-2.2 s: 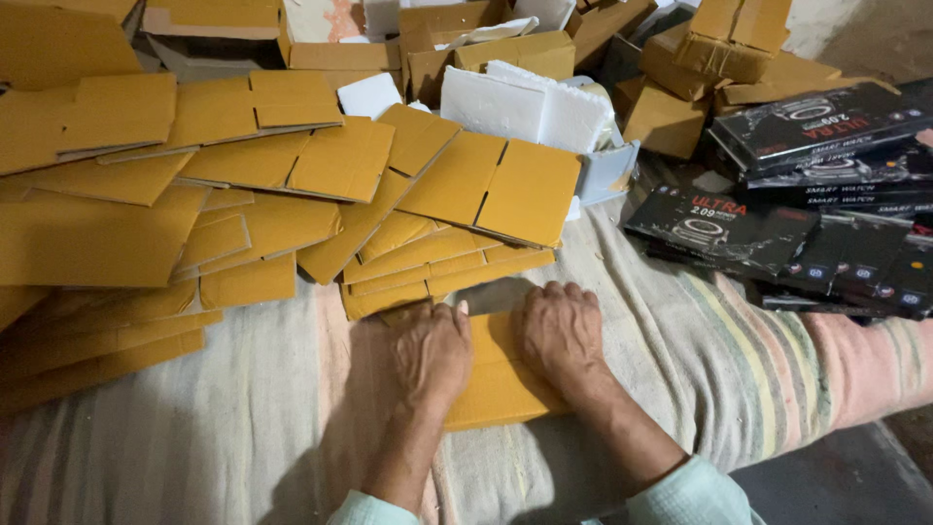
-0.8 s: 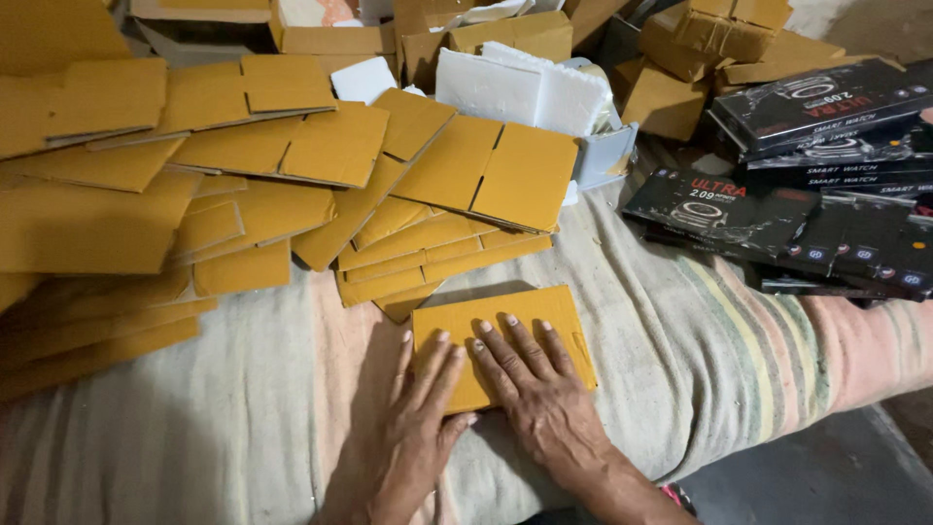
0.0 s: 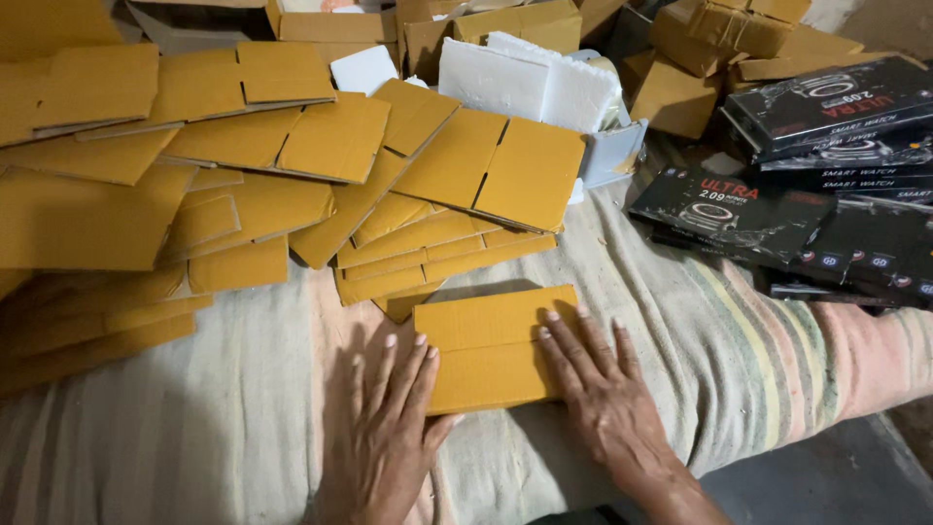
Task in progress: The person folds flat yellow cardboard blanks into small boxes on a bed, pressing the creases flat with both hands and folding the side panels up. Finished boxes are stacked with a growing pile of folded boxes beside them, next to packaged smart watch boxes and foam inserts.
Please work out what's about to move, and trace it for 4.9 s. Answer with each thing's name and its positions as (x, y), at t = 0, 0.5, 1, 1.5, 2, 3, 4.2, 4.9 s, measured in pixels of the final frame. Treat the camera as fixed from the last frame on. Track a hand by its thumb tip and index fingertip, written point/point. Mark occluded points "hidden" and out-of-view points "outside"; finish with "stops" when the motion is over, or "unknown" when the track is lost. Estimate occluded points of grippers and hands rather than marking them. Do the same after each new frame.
small yellow cardboard box: (496, 350) (494, 343) (498, 346) (508, 371) hidden hidden hidden hidden
yellow foldable cardboard box: (491, 168) (491, 168) (491, 168) (491, 168) (491, 168) (552, 234) (478, 349) (500, 362)
left hand: (459, 424)/(429, 348) (462, 409)/(435, 344) (450, 324)/(431, 287) (409, 371)/(425, 353) (449, 390)/(447, 354) (433, 372)/(441, 359) (356, 418)/(363, 370) (373, 336)/(398, 275)
right hand: (565, 393)/(541, 321) (541, 391)/(552, 319) (529, 318)/(544, 284) (574, 369)/(599, 321) (315, 496)/(290, 448) (649, 309)/(648, 308) (595, 365)/(586, 293) (639, 337)/(615, 276)

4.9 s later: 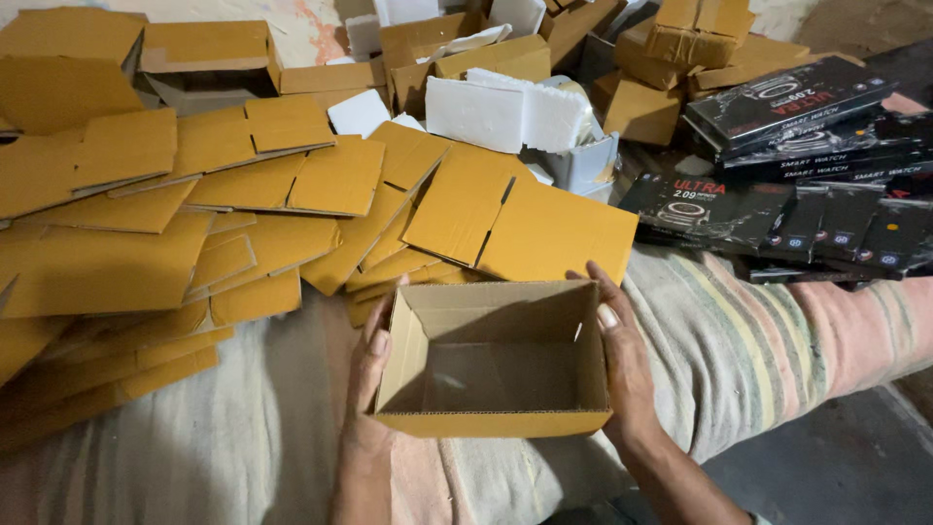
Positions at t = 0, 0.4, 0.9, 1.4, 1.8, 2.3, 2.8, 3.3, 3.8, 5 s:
yellow foldable cardboard box: (496, 359) (487, 362) (491, 376) (491, 365) (499, 354) (481, 356) (473, 359) (485, 359) (485, 353) (495, 355)
left hand: (382, 344)/(400, 291) (419, 354)/(395, 303) (363, 379)/(427, 337) (380, 332)/(391, 292) (401, 369)/(397, 322) (455, 346)/(440, 293) (438, 318)/(428, 315) (469, 318)/(457, 315) (454, 317)/(433, 296) (495, 417)/(464, 342)
right hand: (613, 323)/(592, 274) (540, 335)/(545, 275) (572, 344)/(533, 322) (580, 328)/(559, 308) (447, 375)/(465, 307) (498, 334)/(515, 275) (500, 337)/(501, 283) (494, 321)/(507, 303) (505, 313)/(514, 279) (512, 396)/(503, 327)

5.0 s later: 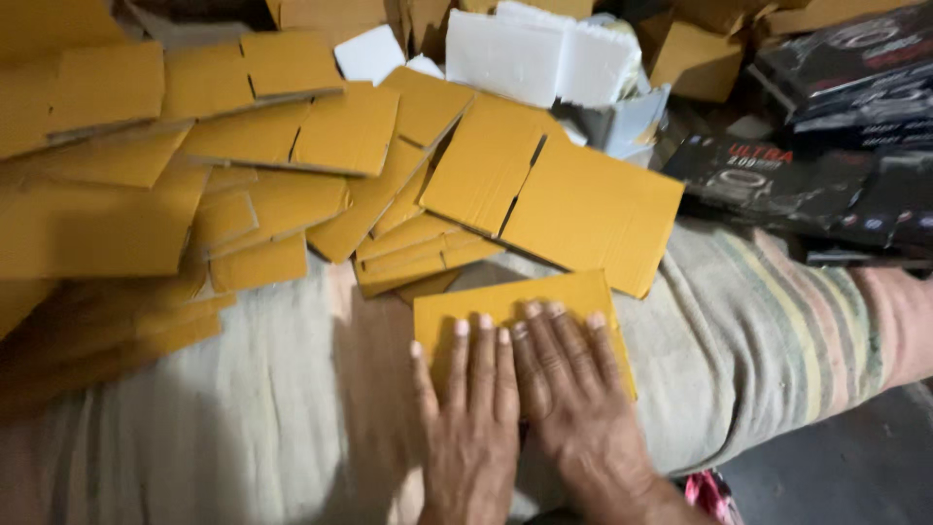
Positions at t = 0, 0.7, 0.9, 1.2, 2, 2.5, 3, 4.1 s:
yellow foldable cardboard box: (519, 347) (517, 347) (519, 345) (518, 354) (503, 352) (502, 357) (511, 358) (532, 358)
left hand: (513, 408)/(483, 329) (514, 419)/(477, 354) (474, 378)/(444, 349) (433, 345)/(438, 331) (464, 377)/(445, 339) (460, 374)/(427, 322) (437, 401)/(426, 331) (538, 318)/(517, 307)
right hand: (535, 391)/(530, 317) (589, 406)/(581, 354) (595, 370)/(621, 335) (592, 329)/(600, 307) (575, 359)/(576, 314) (507, 363)/(540, 277) (528, 318)/(564, 255) (568, 313)/(580, 271)

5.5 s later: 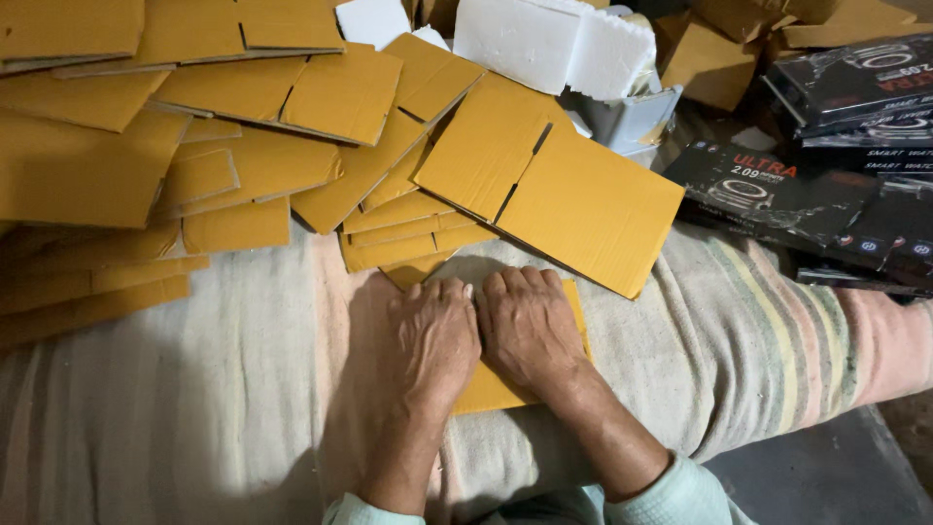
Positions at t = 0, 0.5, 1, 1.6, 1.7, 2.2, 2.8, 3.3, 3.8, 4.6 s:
left hand: (470, 294)/(461, 300) (470, 298)/(461, 298) (474, 298)/(463, 299) (474, 299)/(463, 301) (475, 299)/(463, 302) (474, 293)/(458, 306) (483, 305)/(476, 307) (476, 289)/(451, 302) (473, 311)/(460, 275) (469, 332)/(459, 287)
right hand: (476, 300)/(495, 298) (478, 298)/(499, 298) (481, 297)/(501, 299) (481, 301)/(502, 300) (482, 302)/(503, 300) (501, 301)/(518, 292) (498, 319)/(515, 303) (497, 307)/(527, 272) (525, 308)/(535, 274) (548, 328)/(540, 282)

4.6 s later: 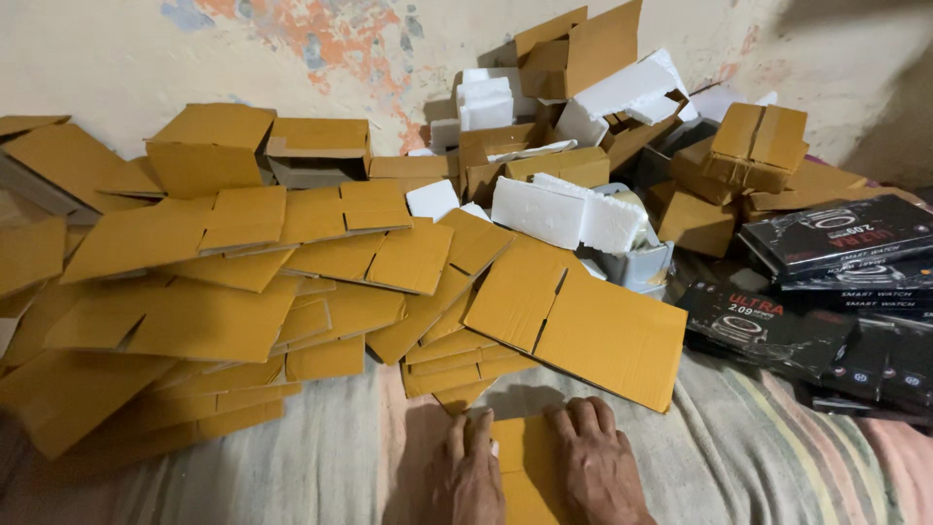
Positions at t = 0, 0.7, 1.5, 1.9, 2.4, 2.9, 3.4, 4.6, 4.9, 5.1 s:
yellow foldable cardboard box: (528, 470) (539, 475) (535, 456) (535, 470) (537, 471) (538, 470) (540, 467) (540, 458) (546, 464) (546, 468)
left hand: (495, 452)/(486, 410) (507, 447)/(492, 421) (518, 464)/(508, 426) (482, 495)/(474, 472) outside/(460, 471) outside/(475, 465) outside/(495, 466) (527, 484)/(500, 433) (514, 427)/(505, 418) (496, 415)/(482, 418)
right hand: (560, 448)/(552, 405) (575, 432)/(582, 402) (517, 452)/(527, 401) (575, 472)/(568, 429) (611, 488)/(590, 422) (617, 496)/(593, 426) (618, 505)/(597, 438) (563, 476)/(572, 405) (527, 432)/(536, 416) (568, 402)/(579, 398)

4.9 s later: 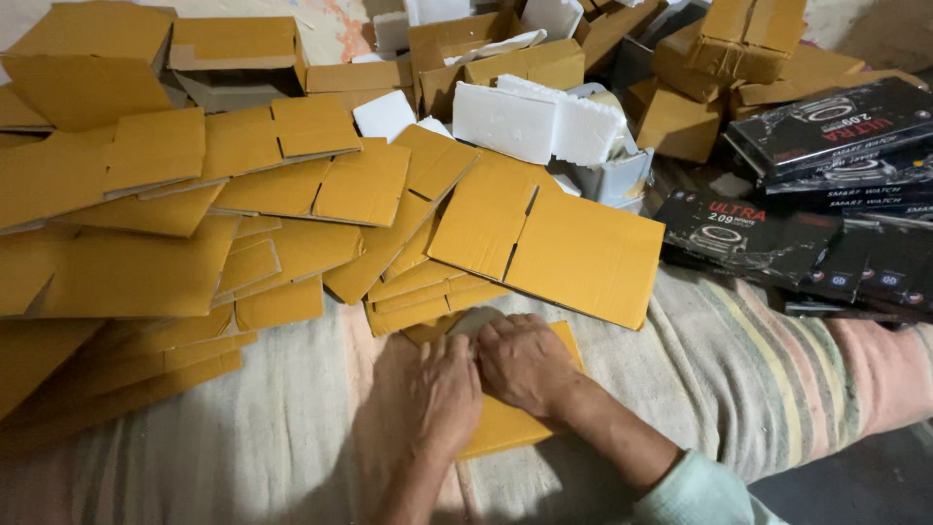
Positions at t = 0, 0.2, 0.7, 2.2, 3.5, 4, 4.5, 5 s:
yellow foldable cardboard box: (503, 391) (504, 394) (501, 396) (520, 399) (517, 402) (532, 376) (527, 450) (543, 457)
left hand: (471, 359)/(463, 351) (453, 350)/(440, 353) (449, 353)/(440, 349) (522, 470)/(495, 383) (469, 389)/(428, 349) (488, 413)/(416, 336) (472, 469)/(460, 429) (461, 500)/(442, 438)
right hand: (483, 363)/(492, 347) (523, 332)/(535, 326) (536, 338)/(546, 332) (541, 446)/(529, 367) (558, 371)/(580, 316) (592, 393)/(600, 316) (585, 465)/(590, 396) (491, 465)/(491, 392)

